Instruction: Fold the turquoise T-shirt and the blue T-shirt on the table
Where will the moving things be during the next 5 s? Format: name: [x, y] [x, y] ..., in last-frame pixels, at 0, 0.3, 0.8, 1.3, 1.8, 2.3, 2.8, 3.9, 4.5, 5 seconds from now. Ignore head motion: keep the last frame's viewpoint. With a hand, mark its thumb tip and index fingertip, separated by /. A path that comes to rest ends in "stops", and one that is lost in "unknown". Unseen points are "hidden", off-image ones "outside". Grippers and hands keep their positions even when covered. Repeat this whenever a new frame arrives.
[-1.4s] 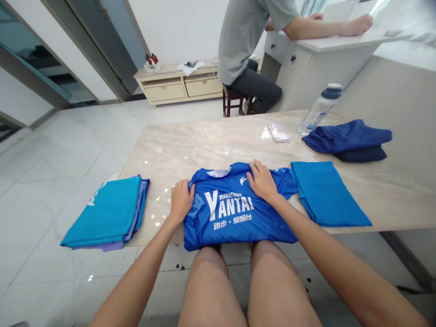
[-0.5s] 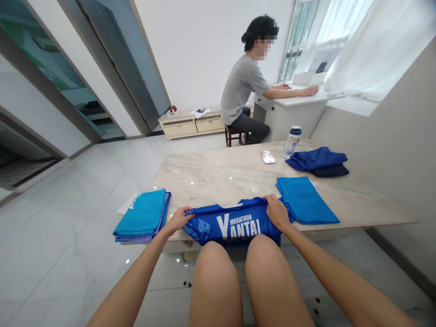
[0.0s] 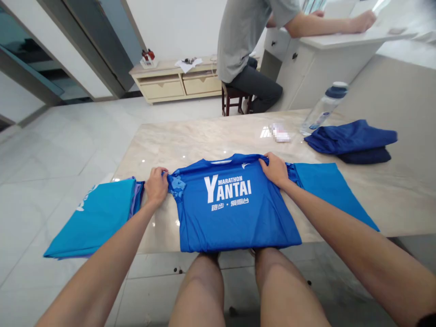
blue Yantai Marathon T-shirt: [233, 205] [230, 192] [230, 191] [230, 191] [231, 191] [233, 194] [227, 205] [227, 203] [227, 200] [230, 203]
left hand: [166, 172]/[168, 172] [163, 152]/[162, 153] [192, 189]/[188, 176] [186, 267]/[181, 260] [186, 253]/[187, 252] [176, 258]/[181, 258] [171, 281]/[171, 277] [204, 209]/[201, 200] [206, 214]/[201, 196] [206, 217]/[200, 199]
right hand: [260, 158]/[262, 157] [258, 140]/[263, 140] [249, 179]/[242, 167] [307, 247]/[297, 239] [285, 248]/[286, 244] [297, 248]/[295, 245] unknown

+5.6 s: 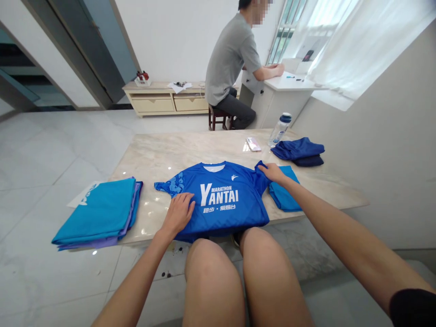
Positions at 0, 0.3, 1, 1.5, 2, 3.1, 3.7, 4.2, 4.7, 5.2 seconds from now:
blue Yantai Marathon T-shirt: [221, 205] [221, 206] [220, 206] [216, 207] [219, 205] [220, 205] [220, 188] [222, 202] [221, 202] [217, 189]
left hand: [194, 201]/[195, 196] [188, 202]/[189, 192] [179, 210]/[177, 200] [163, 194]/[157, 197] [199, 178]/[195, 178] [194, 174]/[188, 173] [185, 146]/[184, 145] [176, 212]/[181, 213] [197, 210]/[197, 205] [199, 183]/[196, 173]
right hand: [260, 167]/[262, 172] [251, 166]/[254, 171] [233, 196]/[230, 186] [235, 195]/[230, 187] [236, 195]/[231, 186] [236, 171]/[241, 166] [245, 140]/[245, 139] [265, 202]/[264, 204] [257, 204]/[250, 198] [240, 180]/[240, 170]

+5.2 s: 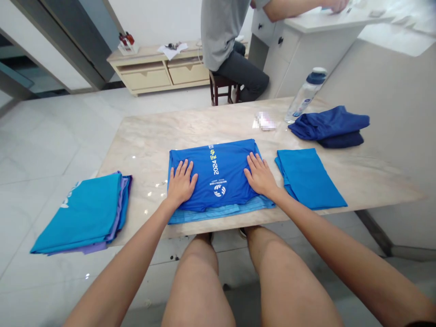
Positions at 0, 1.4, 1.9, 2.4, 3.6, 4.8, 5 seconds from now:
blue Yantai Marathon T-shirt: [218, 180] [216, 178] [230, 184] [219, 190] [213, 192] stops
left hand: [196, 174]/[193, 161] [273, 194]/[264, 185] [285, 199]/[281, 201] [244, 199]/[242, 201] [190, 209]/[190, 208] [189, 215]/[193, 207] [189, 222]/[191, 220]
right hand: [246, 169]/[247, 156] [285, 162]/[280, 164] [265, 162]/[268, 169] [245, 143]/[247, 147] [197, 162]/[196, 158] [229, 225]/[227, 223] [236, 204]/[241, 203]

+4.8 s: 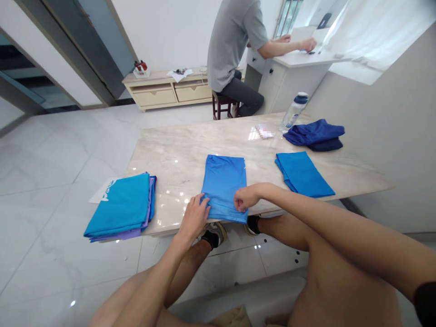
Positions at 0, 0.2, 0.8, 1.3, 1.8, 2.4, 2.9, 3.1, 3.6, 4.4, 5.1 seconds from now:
blue Yantai Marathon T-shirt: [225, 186] [226, 189] [226, 191] [226, 191] [215, 159] [214, 178] [209, 166] [214, 173] [209, 167] [207, 174] [208, 196]
left hand: [209, 206]/[211, 200] [209, 212]/[210, 211] [215, 186]/[211, 190] [215, 183]/[208, 190] [193, 155]/[188, 156] [193, 164]/[187, 167] [183, 158]/[176, 160] [186, 162]/[178, 164] [180, 162]/[174, 166] [173, 164]/[164, 170] [177, 180]/[170, 179]
right hand: [243, 213]/[241, 211] [247, 197]/[251, 195] [235, 183]/[243, 184] [235, 182]/[240, 182] [238, 142]/[240, 145] [232, 158]/[235, 146] [233, 147]/[235, 140] [233, 147]/[239, 141] [233, 143]/[233, 140] [232, 145]/[231, 147] [226, 169]/[232, 172]

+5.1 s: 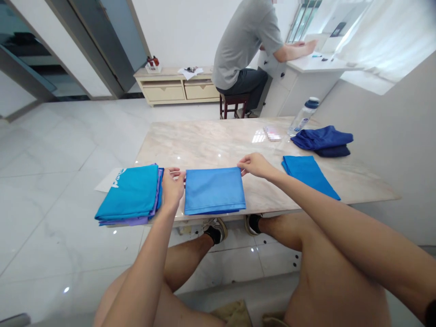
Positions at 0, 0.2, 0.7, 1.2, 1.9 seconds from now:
blue Yantai Marathon T-shirt: [215, 191] [214, 195] [215, 195] [213, 196] [144, 214]
left hand: [186, 173]/[178, 172] [188, 183]/[184, 184] [194, 195]/[191, 200] [196, 183]/[191, 190] [137, 194]/[133, 202]
right hand: [234, 166]/[239, 169] [242, 174]/[249, 180] [232, 203]/[243, 206] [239, 182]/[244, 184] [229, 179]/[229, 177]

